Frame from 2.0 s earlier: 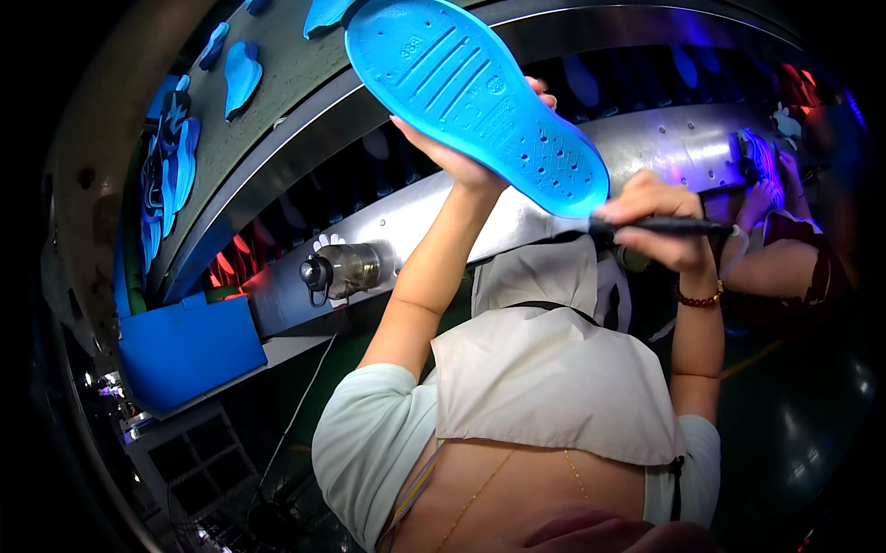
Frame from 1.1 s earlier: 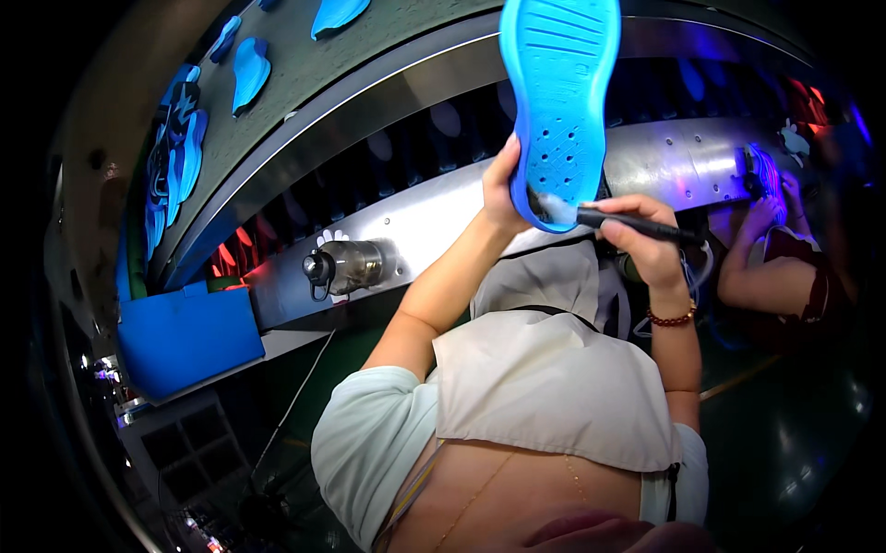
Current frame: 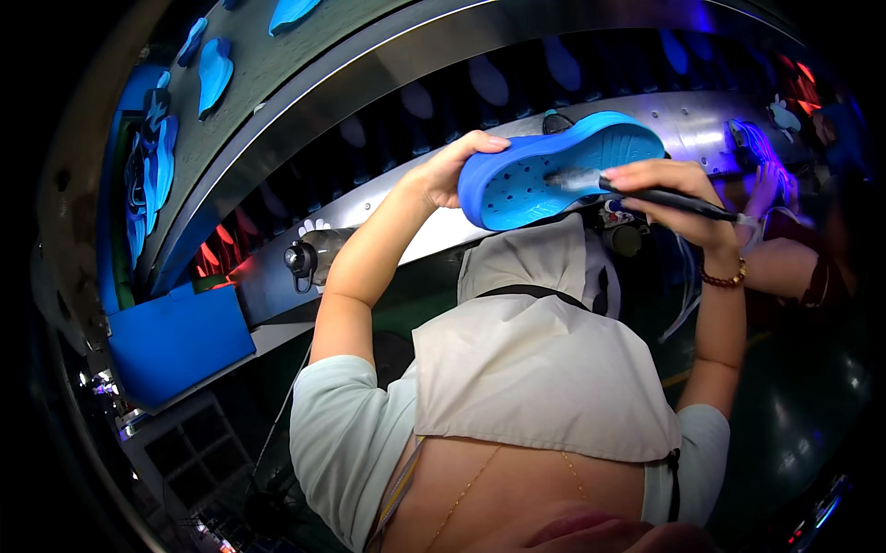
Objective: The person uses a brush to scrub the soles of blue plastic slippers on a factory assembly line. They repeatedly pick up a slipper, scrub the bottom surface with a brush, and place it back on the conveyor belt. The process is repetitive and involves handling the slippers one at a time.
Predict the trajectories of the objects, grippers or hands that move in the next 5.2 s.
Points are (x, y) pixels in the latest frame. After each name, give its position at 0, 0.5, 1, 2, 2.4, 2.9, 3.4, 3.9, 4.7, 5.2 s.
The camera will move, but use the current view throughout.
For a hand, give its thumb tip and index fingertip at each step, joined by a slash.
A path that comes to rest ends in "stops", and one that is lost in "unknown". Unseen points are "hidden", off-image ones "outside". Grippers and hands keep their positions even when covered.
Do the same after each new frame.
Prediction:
black-handled brush: (644, 194) (638, 215) (578, 198) (620, 182) (599, 177) (618, 206) (642, 217) (672, 181) (706, 205) (682, 212)
blue slipper sole: (561, 171) (525, 147) (512, 142) (497, 88) (523, 70) (551, 61) (608, 162) (584, 153) (638, 46) outside
left hand: (501, 138)/(532, 160) (421, 111)/(468, 123) (447, 104)/(523, 95) (407, 62)/(487, 46) (464, 77)/(503, 54) (473, 55)/(529, 43) (589, 130)/(599, 146) (553, 123)/(577, 140) (600, 19)/(622, 30) outside
right hand: (634, 204)/(621, 187) (625, 229)/(615, 209) (564, 191)/(563, 179) (618, 191)/(610, 169) (594, 189)/(588, 165) (600, 215)/(591, 196) (631, 221)/(620, 210) (657, 197)/(641, 179) (730, 219)/(719, 204) (703, 219)/(694, 210)

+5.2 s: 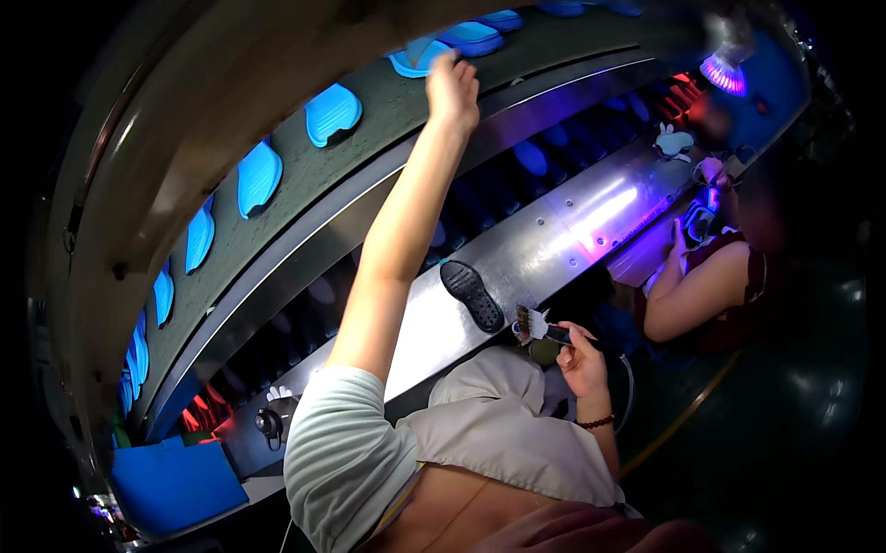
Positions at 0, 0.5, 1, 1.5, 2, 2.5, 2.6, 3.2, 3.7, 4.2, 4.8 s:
black-handled brush: (551, 332) (568, 339) (540, 329) (527, 318) (459, 315) (428, 286) (413, 317) (419, 363) (436, 349) (449, 332) (448, 324)
blue slipper sole: (473, 44) (456, 32) (514, 70) (442, 292) (412, 340) (426, 341) (422, 335) (410, 330) (366, 301) (327, 287) (338, 272)
left hand: (449, 50)/(454, 57) (497, 45)/(494, 32) (500, 84)/(479, 79) (361, 314)/(431, 298) (350, 324)/(423, 306) (374, 321)/(436, 305) (367, 321)/(420, 298) (351, 311)/(416, 292) (309, 310)/(377, 267) (270, 304)/(331, 245) (272, 280)/(342, 228)
right hand: (575, 328)/(564, 323) (587, 337)/(576, 331) (543, 328)/(539, 317) (520, 322)/(517, 310) (466, 314)/(454, 303) (413, 290)/(412, 284) (400, 320)/(400, 308) (411, 372)/(399, 361) (428, 361)/(414, 349) (447, 345)/(430, 331) (454, 326)/(439, 313)

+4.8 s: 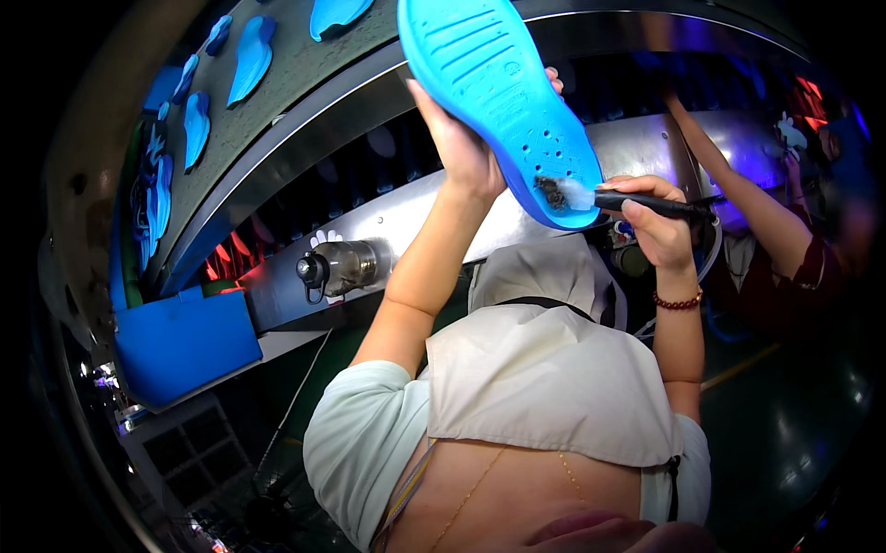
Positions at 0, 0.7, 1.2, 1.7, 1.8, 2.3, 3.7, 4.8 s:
black-handled brush: (623, 202) (641, 251) (665, 257) (647, 227) (636, 198) (636, 206) (636, 220) (651, 256)
blue slipper sole: (501, 100) (608, 170) (577, 196) (536, 170) (548, 187) (555, 183) (579, 101) (616, 213)
left hand: (405, 86)/(520, 53) (547, 149)/(576, 159) (539, 161)/(560, 184) (465, 123)/(542, 118) (490, 133)/(577, 136) (489, 127)/(585, 126) (533, 106)/(570, 87) (617, 175)/(615, 197)
right hand: (627, 206)/(617, 186) (625, 269)/(615, 247) (652, 267)/(640, 253) (639, 232)/(635, 212) (623, 203)/(621, 186) (623, 207)/(621, 191) (632, 228)/(629, 208) (648, 260)/(635, 251)

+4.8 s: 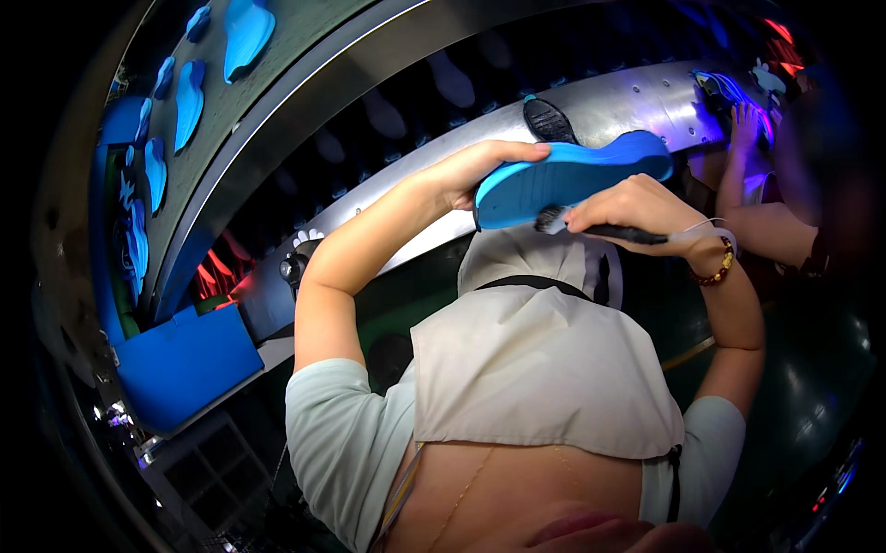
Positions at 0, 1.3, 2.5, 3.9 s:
black-handled brush: (602, 228) (659, 184) (656, 188) (648, 186)
blue slipper sole: (570, 181) (556, 123) outside outside
left hand: (550, 145)/(560, 167) (523, 95)/(553, 114) unknown
right hand: (599, 232)/(582, 225) (679, 185)/(664, 176) (665, 185)/(656, 180) (639, 184)/(639, 170)

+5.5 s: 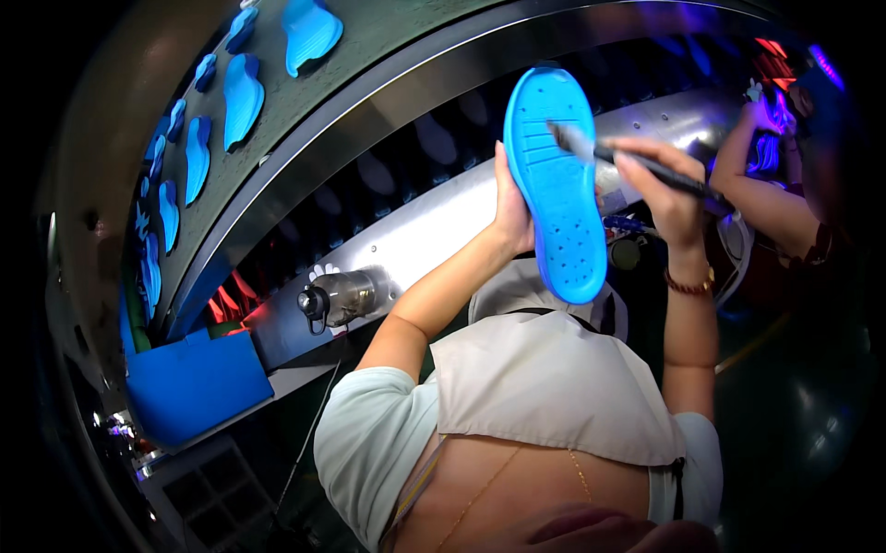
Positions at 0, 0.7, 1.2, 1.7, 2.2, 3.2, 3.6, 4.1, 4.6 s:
black-handled brush: (634, 163) (617, 206) (647, 200) (631, 199) (654, 260) (668, 212) (633, 262) (663, 194) (674, 221)
blue slipper sole: (555, 182) (548, 143) (512, 120) (553, 108) (619, 158) (559, 155) (560, 163) (564, 139) (559, 111)
left hand: (494, 143)/(587, 161) (467, 128)/(569, 114) (427, 120)/(535, 79) (493, 132)/(563, 109) (564, 138)/(595, 149) (480, 117)/(563, 115) (506, 120)/(579, 124) (494, 98)/(580, 89) (482, 68)/(573, 58)
right hand: (624, 161)/(616, 147) (612, 215)/(605, 196) (635, 209)/(631, 189) (632, 207)/(623, 188) (635, 278)/(622, 261) (666, 218)/(662, 198) (613, 256)/(613, 247) (654, 199)/(651, 179) (668, 231)/(662, 215)

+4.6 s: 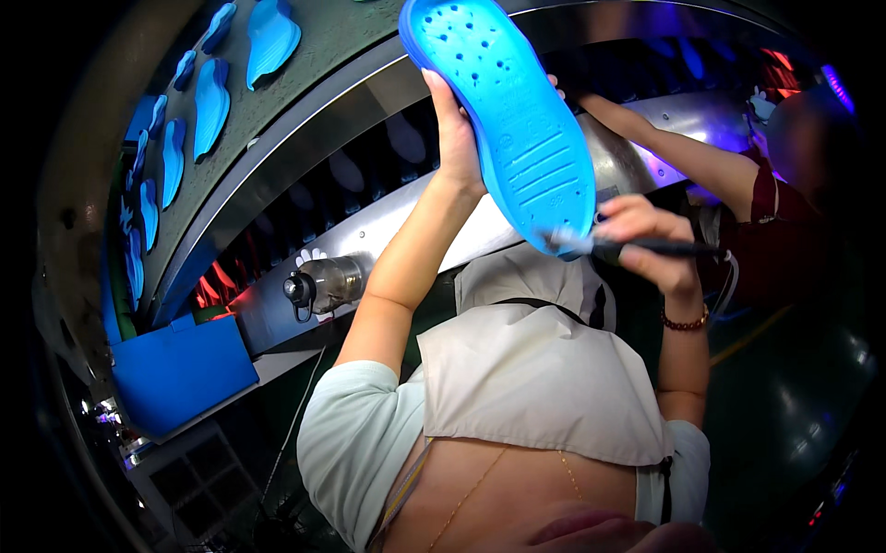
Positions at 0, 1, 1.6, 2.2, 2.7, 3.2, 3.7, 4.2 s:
black-handled brush: (630, 247) (620, 212) (637, 249) (649, 203) (617, 217) (694, 205) (682, 214) (698, 238)
blue slipper sole: (505, 122) (575, 86) (609, 197) (594, 172) (567, 164) outside outside outside
left hand: (417, 78)/(528, 59) (508, 89)/(563, 82) (600, 161)/(604, 183) (562, 136)/(595, 157) (550, 139)/(573, 154) outside outside outside
right hand: (623, 258)/(615, 241) (610, 221)/(603, 199) (624, 257)/(614, 245) (632, 208)/(623, 194) (603, 219)/(596, 201) (712, 227)/(706, 211) (702, 227)/(696, 215) (697, 256)/(704, 240)

